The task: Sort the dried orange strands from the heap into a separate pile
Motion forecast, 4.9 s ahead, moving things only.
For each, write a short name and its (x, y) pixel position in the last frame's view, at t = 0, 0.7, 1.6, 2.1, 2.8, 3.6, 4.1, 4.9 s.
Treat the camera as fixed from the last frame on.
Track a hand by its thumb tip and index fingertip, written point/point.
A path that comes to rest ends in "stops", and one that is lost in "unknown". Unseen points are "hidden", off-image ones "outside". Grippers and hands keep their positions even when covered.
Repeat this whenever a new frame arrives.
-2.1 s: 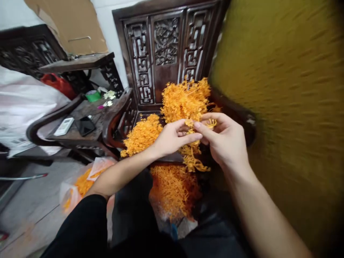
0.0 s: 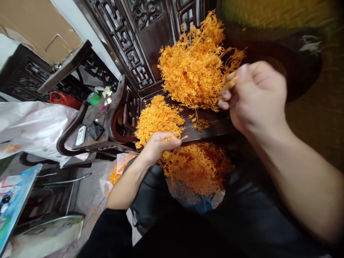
dried orange branching sprig: (169, 142) (175, 135) (168, 132) (163, 136) (155, 131) (164, 140) (165, 146) (159, 150)
handful of orange florets: (230, 84) hidden (187, 120) (193, 132) hidden hidden (200, 123) (201, 116)
left hand: (186, 140)/(180, 146) (177, 124)/(172, 123) (163, 121)/(163, 120) (146, 112)/(142, 110) (139, 108)/(135, 105) (176, 134)/(173, 133) (174, 132)/(170, 132) (171, 130)/(166, 136)
right hand: (224, 71)/(224, 88) (176, 135)/(182, 131) (182, 119)/(177, 121) (181, 130)/(183, 138) (166, 164)/(163, 167) (169, 142)/(172, 148) (180, 118)/(182, 126) (183, 110)/(179, 112)

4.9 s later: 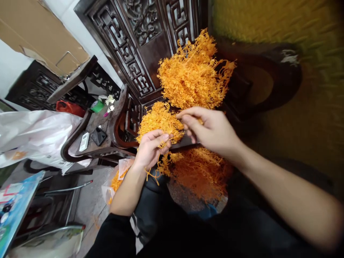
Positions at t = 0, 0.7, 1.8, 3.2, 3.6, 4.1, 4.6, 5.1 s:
dried orange branching sprig: (161, 154) (162, 156) (161, 151) (164, 140) (166, 144) (181, 146) (193, 173) (189, 180)
handful of orange florets: (198, 122) hidden (200, 125) hidden (197, 129) (197, 133) (163, 113) (144, 112)
left hand: (172, 135)/(168, 141) (175, 135)/(170, 141) (159, 132)/(161, 141) (156, 125)/(154, 135) (168, 134)/(160, 144) (186, 148)/(174, 157) (195, 176)/(187, 176) (191, 182)/(182, 181)
right hand: (182, 117)/(178, 118) (193, 103)/(196, 115) (183, 126)/(185, 126) (170, 140)/(182, 152) (180, 125)/(180, 128) (183, 127)/(188, 135) (156, 105)/(161, 106) unknown

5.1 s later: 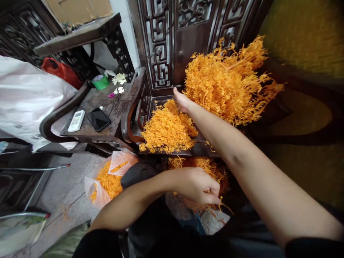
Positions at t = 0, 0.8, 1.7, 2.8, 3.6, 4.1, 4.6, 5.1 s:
dried orange branching sprig: (218, 202) (279, 242) (231, 199) (206, 208) (214, 192) (242, 219) (213, 192) (205, 185)
dried orange flowering sprig: hidden (229, 133) (230, 145) (219, 151) (231, 148) (239, 151) (228, 154) (231, 150)
handful of orange florets: hidden hidden hidden (280, 144) (279, 151) (298, 142) (318, 133) (340, 122)
left hand: (220, 205)/(209, 201) outside (227, 153)/(218, 162) (216, 154)/(194, 163) (228, 152)/(204, 160) (239, 161)/(210, 168) (238, 171)/(221, 174) (236, 162)/(214, 168)

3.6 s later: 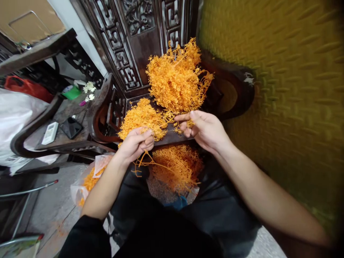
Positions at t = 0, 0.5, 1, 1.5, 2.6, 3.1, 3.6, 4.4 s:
dried orange branching sprig: (150, 162) (162, 173) (157, 164) (150, 160) (157, 172) hidden hidden hidden
dried orange flowering sprig: (160, 129) (166, 130) (165, 135) (164, 131) (171, 132) (170, 129) (167, 135) (164, 140)
handful of orange florets: (189, 125) (197, 117) (205, 108) (213, 99) hidden (191, 126) (213, 110) (186, 135)
left hand: (155, 132)/(146, 142) (157, 136)/(148, 146) (171, 145)/(164, 151) (166, 138)/(157, 147) (166, 146)/(166, 136) (163, 142)/(163, 132) (163, 135)/(157, 151) (157, 130)/(158, 141)
right hand: (189, 111)/(186, 118) (184, 121)/(184, 124) (176, 132)/(172, 128) (214, 95)/(213, 108) (190, 115)/(189, 118) (179, 121)/(176, 123) (200, 103)/(199, 113) (171, 138)/(181, 143)

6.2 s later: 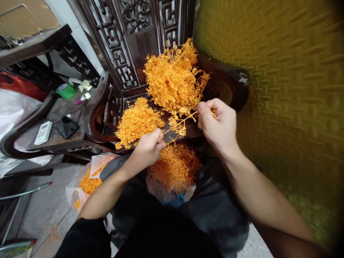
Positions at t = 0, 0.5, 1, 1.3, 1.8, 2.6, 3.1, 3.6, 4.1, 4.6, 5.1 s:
dried orange flowering sprig: (176, 128) (167, 128) (167, 131) (170, 134) (167, 152) (162, 151) (168, 157) (167, 154) (173, 165) hidden hidden
handful of orange florets: (205, 123) (203, 121) (226, 103) (202, 123) (185, 137) (234, 107) (182, 140) (188, 142) (210, 117) (142, 100) (132, 106)
left hand: (162, 144)/(156, 144) (162, 138)/(152, 140) (160, 142)/(148, 146) (162, 152)/(148, 152) (162, 165)/(150, 157) (160, 155)/(148, 154) (163, 166)/(153, 162) (162, 167)/(152, 162) (167, 169)/(167, 165) (181, 165)/(183, 164) (174, 160)/(176, 161)

